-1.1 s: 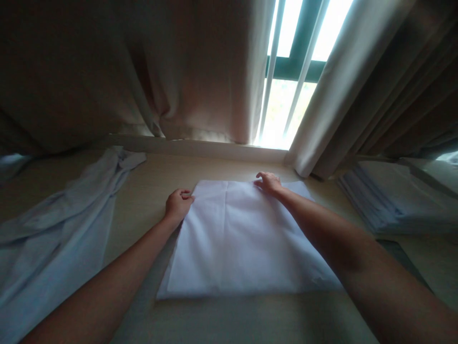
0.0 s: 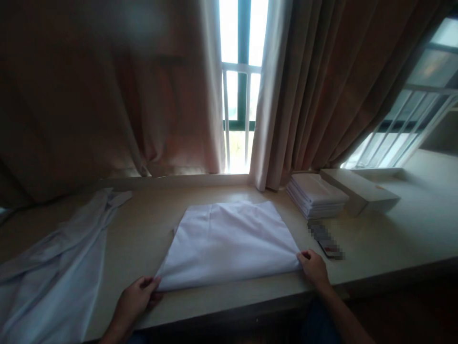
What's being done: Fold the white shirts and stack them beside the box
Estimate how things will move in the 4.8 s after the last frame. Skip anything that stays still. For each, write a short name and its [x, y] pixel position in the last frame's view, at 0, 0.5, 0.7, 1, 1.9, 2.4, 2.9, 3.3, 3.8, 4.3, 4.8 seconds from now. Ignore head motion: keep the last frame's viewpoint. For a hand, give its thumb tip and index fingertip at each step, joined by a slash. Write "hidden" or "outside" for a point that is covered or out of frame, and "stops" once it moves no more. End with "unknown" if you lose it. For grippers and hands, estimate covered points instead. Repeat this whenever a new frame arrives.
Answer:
white shirt: [229, 246] [231, 259] [231, 260] [230, 259] [229, 260] [230, 259] [229, 258] [228, 259] [231, 254] [231, 253] [234, 250]
left hand: [162, 276]/[160, 280] [163, 281]/[156, 293] unknown
right hand: [299, 253]/[298, 257] [297, 255]/[300, 256] [285, 225]/[290, 233] [283, 219]/[285, 223] [282, 223]/[283, 221] [282, 219]/[284, 217] [283, 218]/[284, 214] [277, 212]/[282, 214] [272, 212]/[276, 205] [250, 272]/[253, 250] [279, 248]/[280, 235]

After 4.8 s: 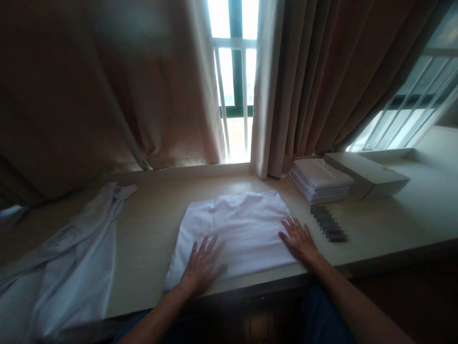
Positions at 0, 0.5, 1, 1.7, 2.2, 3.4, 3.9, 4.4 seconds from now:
left hand: [223, 265]/[224, 244] [205, 258]/[186, 243] [205, 257]/[187, 241] [205, 256]/[189, 240] [205, 256]/[189, 239] [180, 242]/[177, 245] [183, 246]/[176, 248] [177, 245]/[174, 241]

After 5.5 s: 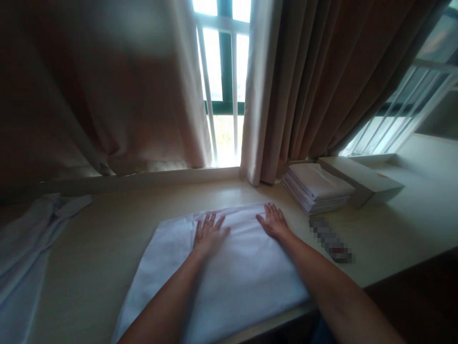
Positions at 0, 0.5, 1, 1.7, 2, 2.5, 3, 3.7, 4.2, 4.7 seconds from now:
left hand: [228, 228]/[224, 216] [167, 227]/[151, 230] [158, 252]/[147, 257] [152, 252]/[149, 254] [149, 247]/[142, 242] [178, 246]/[172, 232] [186, 277]/[182, 252] [166, 313]/[156, 286] [204, 272]/[204, 251] [216, 225]/[216, 215]
right hand: [259, 214]/[267, 204] [272, 209]/[278, 207] [280, 222]/[282, 222] [274, 216]/[274, 217] [277, 213]/[281, 205] [260, 221]/[267, 210] [212, 286]/[211, 254] [240, 275]/[244, 249] [231, 264]/[234, 241] [229, 224]/[230, 213]

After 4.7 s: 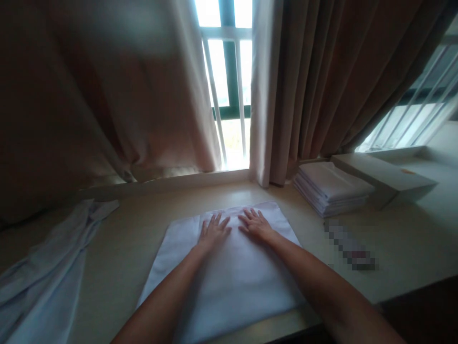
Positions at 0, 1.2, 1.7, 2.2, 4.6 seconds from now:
white shirt: [228, 266] [232, 267] [234, 271] [235, 295] [237, 279]
left hand: [228, 227]/[227, 218] [178, 232]/[171, 228] [168, 325]/[175, 289] outside/[163, 339] [164, 256]/[155, 260]
right hand: [240, 226]/[241, 215] [288, 221]/[286, 221] [293, 256]/[291, 237] [336, 311]/[309, 295] [297, 225]/[301, 215]

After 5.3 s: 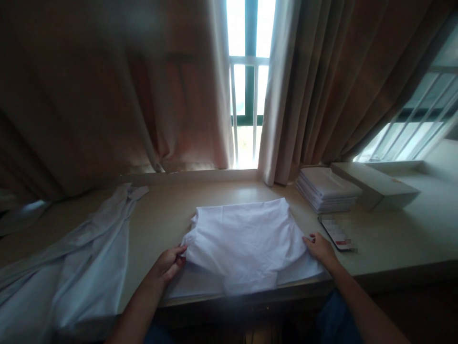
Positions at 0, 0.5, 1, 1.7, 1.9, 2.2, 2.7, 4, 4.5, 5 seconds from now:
left hand: [191, 247]/[193, 243] [199, 249]/[199, 247] [196, 245]/[197, 245] [226, 288]/[224, 285] [225, 284]/[224, 281] [225, 279]/[222, 279] [226, 286]/[227, 287] [234, 281]/[238, 267] [236, 289]/[241, 265] [235, 287]/[241, 266]
right hand: [306, 237]/[311, 237] [308, 235]/[312, 237] [281, 277]/[282, 260] [262, 281]/[265, 265] [276, 278]/[283, 271] [284, 273]/[288, 276] [275, 271]/[277, 281] [295, 257]/[294, 257] [310, 257]/[306, 252] [308, 242]/[303, 235]

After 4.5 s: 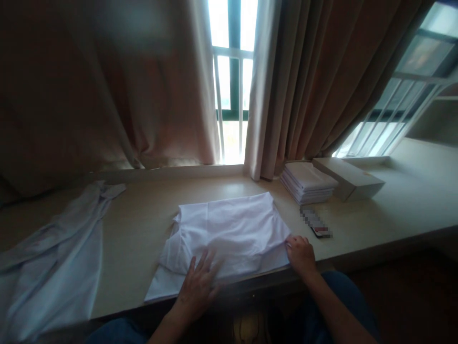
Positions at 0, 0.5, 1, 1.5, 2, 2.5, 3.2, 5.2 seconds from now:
left hand: [220, 282]/[225, 258] [219, 280]/[224, 259] [219, 280]/[223, 257] [233, 259]/[230, 239] [200, 259]/[192, 244] stops
right hand: [290, 246]/[287, 241] [289, 232]/[285, 226] [295, 234]/[293, 226] [252, 253]/[255, 236] [200, 247]/[200, 231] [171, 230]/[177, 218] [176, 222]/[180, 208] [244, 239]/[244, 226]

